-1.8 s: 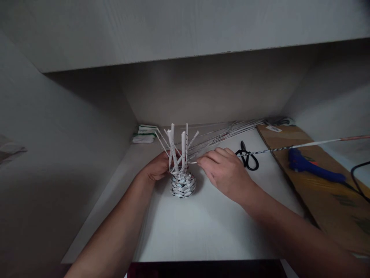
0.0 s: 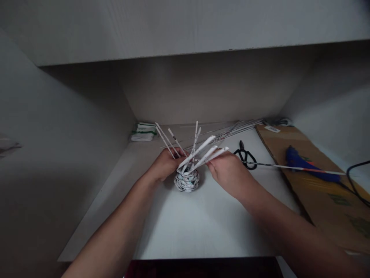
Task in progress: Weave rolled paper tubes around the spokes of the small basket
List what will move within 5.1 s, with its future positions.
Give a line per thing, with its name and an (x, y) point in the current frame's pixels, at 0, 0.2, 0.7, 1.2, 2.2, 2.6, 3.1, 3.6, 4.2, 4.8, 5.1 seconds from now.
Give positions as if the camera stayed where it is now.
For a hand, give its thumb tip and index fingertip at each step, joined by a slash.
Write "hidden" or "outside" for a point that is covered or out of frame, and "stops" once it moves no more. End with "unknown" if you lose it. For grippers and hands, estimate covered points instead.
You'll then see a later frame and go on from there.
small woven paper basket with spokes: (187, 178) (187, 178) (189, 181) (189, 183) (190, 183) (189, 175) (189, 176) (191, 177) (191, 176) (195, 178) (196, 179)
rolled paper tube with red band: (272, 165) (272, 165) (273, 170) (277, 166) (252, 148) (250, 144) hidden hidden hidden hidden hidden
rolled paper tube with blue band: hidden hidden hidden hidden hidden hidden hidden hidden hidden (287, 107) (262, 109)
left hand: (194, 160)/(189, 159) (195, 160)/(189, 160) (195, 163)/(194, 162) (193, 163)/(193, 163) (192, 162)/(192, 161) (188, 157)/(188, 157) (192, 159)/(190, 152) (189, 158)/(191, 156) (191, 158)/(193, 154) (194, 159)/(195, 157) (194, 160)/(195, 158)
right hand: (210, 161)/(202, 162) (209, 162)/(203, 163) (203, 165)/(200, 168) (200, 165)/(201, 169) (200, 162)/(202, 166) (204, 155)/(200, 151) (196, 158)/(196, 158) (204, 151)/(195, 153) (194, 161)/(198, 156) (199, 157)/(200, 153) (198, 159)/(199, 154)

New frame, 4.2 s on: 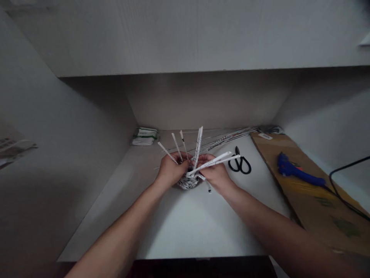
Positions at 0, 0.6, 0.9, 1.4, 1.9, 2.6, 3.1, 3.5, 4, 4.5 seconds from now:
rolled paper tube with blue band: hidden (272, 118) (253, 119) (249, 116) (248, 118) (264, 134) (272, 137) (277, 150) (278, 155) (275, 135)
left hand: (190, 162)/(191, 158) (192, 163)/(193, 161) (193, 164)/(193, 162) (193, 165)/(195, 162) (193, 164)/(195, 161) (196, 168)/(195, 160) (190, 168)/(190, 163) (192, 166)/(188, 162) (194, 166)/(188, 163) (192, 163)/(187, 163)
right hand: (193, 165)/(196, 160) (197, 161)/(198, 158) (196, 163)/(197, 159) (200, 159)/(203, 154) (206, 148)/(204, 156) (196, 160)/(197, 159) (195, 162)/(195, 160) (193, 165)/(192, 162) (192, 164)/(192, 161) (194, 166)/(195, 166)

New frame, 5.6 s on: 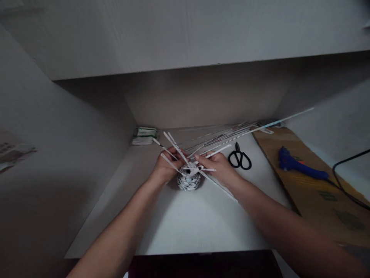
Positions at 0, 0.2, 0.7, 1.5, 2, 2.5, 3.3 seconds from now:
rolled paper tube with red band: hidden hidden (237, 140) (224, 128) (245, 138) (269, 142) (263, 131)
rolled paper tube with blue band: (251, 131) (256, 113) hidden hidden hidden hidden hidden
left hand: (193, 162)/(188, 156) (193, 161)/(190, 154) (188, 156)/(187, 149) (196, 161)/(194, 160) (192, 162)/(195, 158) (189, 162)/(193, 157) (191, 158)/(190, 158)
right hand: (195, 156)/(196, 161) (195, 159)/(195, 163) (192, 167)/(190, 158) (196, 160)/(198, 158) (197, 153)/(200, 155) (195, 157)/(197, 155) (195, 162)/(198, 161)

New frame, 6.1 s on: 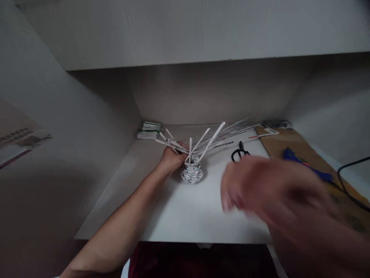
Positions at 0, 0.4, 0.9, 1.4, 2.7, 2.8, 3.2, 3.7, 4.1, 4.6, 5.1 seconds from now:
small woven paper basket with spokes: (192, 171) (194, 173) (195, 174) (192, 174) (197, 176) (198, 175) (199, 176) (198, 176) stops
rolled paper tube with red band: (237, 143) (237, 143) (237, 143) (237, 143) (291, 139) (291, 141) (290, 143) (291, 143) (298, 171) (298, 166) (293, 140)
rolled paper tube with blue band: hidden (258, 126) (285, 137) (290, 157) (291, 137) (290, 138) (292, 141) (295, 158) (296, 156) (294, 150) (295, 160)
left hand: (191, 155)/(191, 152) (196, 157)/(195, 153) (194, 158)/(195, 155) (193, 156)/(195, 153) (195, 162)/(199, 157) (194, 161)/(198, 158) (194, 167)/(201, 157) (191, 159)/(192, 158) (195, 158)/(194, 158) (198, 157)/(195, 156) (194, 155)/(194, 158)
right hand: (233, 164)/(222, 170) (200, 156)/(200, 160) (200, 155)/(201, 157) (201, 157)/(201, 156) (200, 157)/(203, 158) (198, 159)/(202, 159) (199, 158)/(202, 158) (196, 160)/(198, 157) (196, 160)/(198, 157) (195, 162)/(200, 159) (199, 160)/(205, 161)

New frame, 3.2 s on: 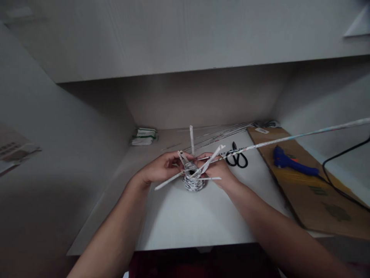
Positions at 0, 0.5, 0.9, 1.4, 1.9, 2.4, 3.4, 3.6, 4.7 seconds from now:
rolled paper tube with red band: (272, 142) (272, 143) (279, 169) (280, 163) (273, 140) (272, 156) (274, 143) (272, 142) (269, 138)
rolled paper tube with blue band: (277, 140) (281, 156) (281, 153) (279, 148) (280, 157) (280, 158) (281, 155) (281, 154) (282, 150)
left hand: (188, 171)/(195, 160) (186, 162)/(187, 162) (189, 162)/(189, 161) (192, 161)/(190, 159) (188, 158)/(189, 161) (187, 158)/(186, 160) (188, 169)/(191, 165) (193, 169)/(191, 168) (193, 167)/(192, 168)
right hand: (193, 161)/(196, 161) (190, 164)/(192, 160) (190, 164)/(192, 160) (190, 165)/(195, 162) (193, 164)/(199, 164) (195, 163)/(197, 159) (193, 166)/(197, 164) (192, 170)/(197, 165) (191, 169)/(196, 167)

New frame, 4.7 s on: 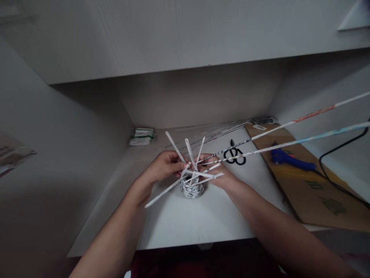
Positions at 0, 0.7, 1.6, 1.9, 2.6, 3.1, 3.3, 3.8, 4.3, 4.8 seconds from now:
small woven paper basket with spokes: (192, 185) (191, 178) (192, 179) (195, 182) (193, 179) stops
rolled paper tube with red band: (263, 134) (208, 128) (209, 128) (213, 128) (212, 127) (228, 123) (228, 112) (244, 133) (252, 132) (258, 138)
rolled paper tube with blue band: (277, 146) (230, 130) hidden hidden hidden hidden hidden hidden hidden hidden
left hand: (190, 166)/(189, 167) (188, 164)/(184, 165) (189, 164)/(186, 166) (194, 168)/(189, 166) (191, 163)/(190, 161) (191, 162)/(193, 162) (191, 163)/(194, 162) (188, 162)/(192, 161) (192, 162)/(193, 161) (189, 155)/(186, 158)
right hand: (189, 168)/(193, 165) (192, 165)/(199, 165) (192, 168)/(190, 168) (193, 158)/(194, 160) (193, 160)/(195, 154) (196, 153)/(198, 156) (196, 151)/(200, 156) (192, 160)/(196, 154) (193, 157)/(195, 154) (193, 158)/(198, 156)

